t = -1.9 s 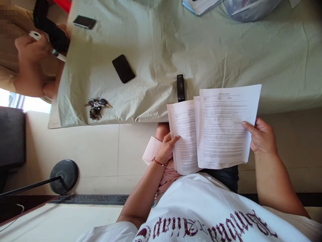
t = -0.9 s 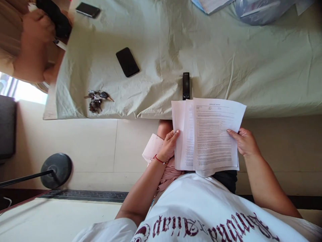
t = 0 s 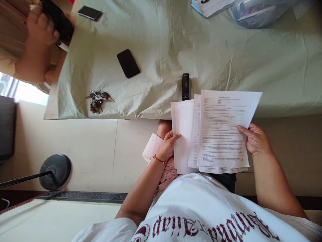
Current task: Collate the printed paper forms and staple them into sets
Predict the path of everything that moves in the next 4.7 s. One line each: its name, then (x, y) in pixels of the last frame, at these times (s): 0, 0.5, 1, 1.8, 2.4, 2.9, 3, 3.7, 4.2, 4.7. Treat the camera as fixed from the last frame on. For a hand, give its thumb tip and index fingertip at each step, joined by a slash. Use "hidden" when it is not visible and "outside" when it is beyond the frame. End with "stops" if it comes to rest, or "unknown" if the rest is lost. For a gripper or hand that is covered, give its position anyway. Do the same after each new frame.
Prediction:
stack of printed paper forms: (214, 133) (206, 139) (203, 139) (205, 137) (214, 135) (215, 140) (215, 140) (225, 141) stops
right hand: (237, 126)/(239, 121) (220, 134)/(218, 131) (218, 134)/(216, 127) (221, 134)/(219, 131) (233, 131)/(234, 126) (237, 135)/(238, 131) (238, 135)/(239, 131) (255, 136)/(255, 129) stops

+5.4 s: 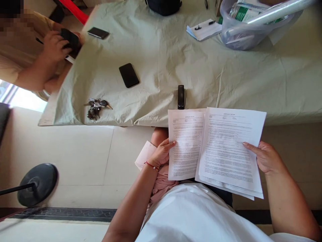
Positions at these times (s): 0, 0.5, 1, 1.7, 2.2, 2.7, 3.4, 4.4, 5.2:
stack of printed paper forms: (215, 149) (206, 148) (199, 145) (198, 147) (195, 148) (205, 145) (208, 143) (198, 143) (200, 142)
left hand: (178, 141)/(179, 139) (179, 142)/(180, 138) (174, 137)/(179, 139) (176, 142)/(177, 142) (180, 148)/(179, 143) (177, 141)/(176, 142) (176, 139)/(175, 142) (169, 135)/(177, 138) (175, 138)/(177, 141)
right hand: (242, 142)/(240, 138) (224, 140)/(222, 136) (211, 134)/(209, 131) (210, 136)/(209, 132) (214, 143)/(215, 144) (228, 139)/(230, 138) (228, 139)/(228, 136) (215, 140)/(214, 137) (219, 140)/(218, 138)

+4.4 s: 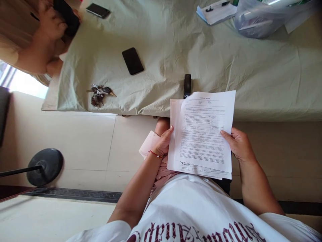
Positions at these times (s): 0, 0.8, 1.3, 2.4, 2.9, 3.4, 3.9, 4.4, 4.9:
stack of printed paper forms: (202, 134) (204, 134) (203, 136) (195, 138) (195, 139) (198, 117) (208, 71) (217, 87) (203, 98)
left hand: (174, 126)/(181, 129) (180, 129)/(181, 132) (177, 127)/(183, 130) (180, 130)/(182, 130) (185, 135)/(186, 132) (181, 126)/(184, 124) (175, 92)/(173, 93) (188, 102)/(183, 100) (188, 117)/(189, 119)
right hand: (219, 132)/(218, 130) (223, 132)/(222, 131) (221, 134)/(222, 136) (211, 135)/(207, 134) (205, 140)/(201, 139) (209, 128)/(207, 121) (210, 90)/(213, 77) (206, 95)/(205, 88) (223, 105)/(214, 107)

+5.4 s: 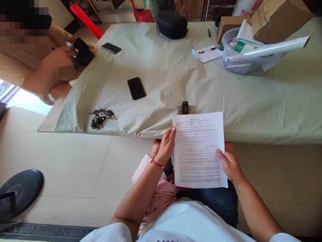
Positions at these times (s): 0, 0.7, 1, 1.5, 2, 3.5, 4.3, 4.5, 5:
stack of printed paper forms: (199, 150) (200, 155) (198, 155) (199, 156) (199, 156) (203, 154) (207, 155) stops
left hand: (178, 126)/(180, 132) (176, 117)/(180, 120) (170, 116)/(179, 120) (170, 116)/(179, 120) (176, 119)/(180, 119) (179, 125)/(179, 130) (185, 129)/(182, 131) (185, 128)/(184, 131) (182, 127)/(183, 130)

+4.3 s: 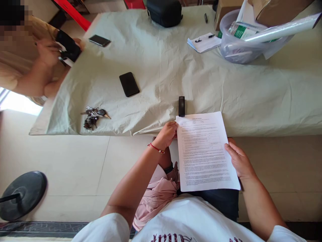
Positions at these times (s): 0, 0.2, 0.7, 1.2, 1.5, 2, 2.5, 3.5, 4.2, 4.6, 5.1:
black stapler: (182, 106) (182, 106) (182, 106) (182, 109) (181, 113) (181, 107) (180, 107) (181, 107) (178, 97) stops
left hand: (182, 125)/(180, 128) (182, 125)/(181, 128) (179, 123)/(180, 126) (184, 91)/(183, 96) (186, 96)/(184, 100) (178, 118)/(182, 112) (181, 121)/(185, 113) (183, 123)/(184, 112) (175, 108)/(178, 98) (176, 139)/(177, 145) (187, 145)/(186, 146)

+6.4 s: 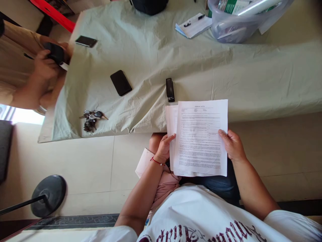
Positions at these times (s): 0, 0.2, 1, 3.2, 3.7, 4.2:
left hand: (177, 133)/(179, 134) (176, 133)/(178, 133) (174, 133)/(177, 133) (173, 131)/(175, 134) (176, 135)/(175, 138) (170, 130)/(178, 134)
right hand: (218, 130)/(215, 129) (219, 130)/(218, 130) (231, 127)/(230, 130) (213, 133)/(213, 130) (208, 136)/(213, 133) (208, 135)/(207, 132)

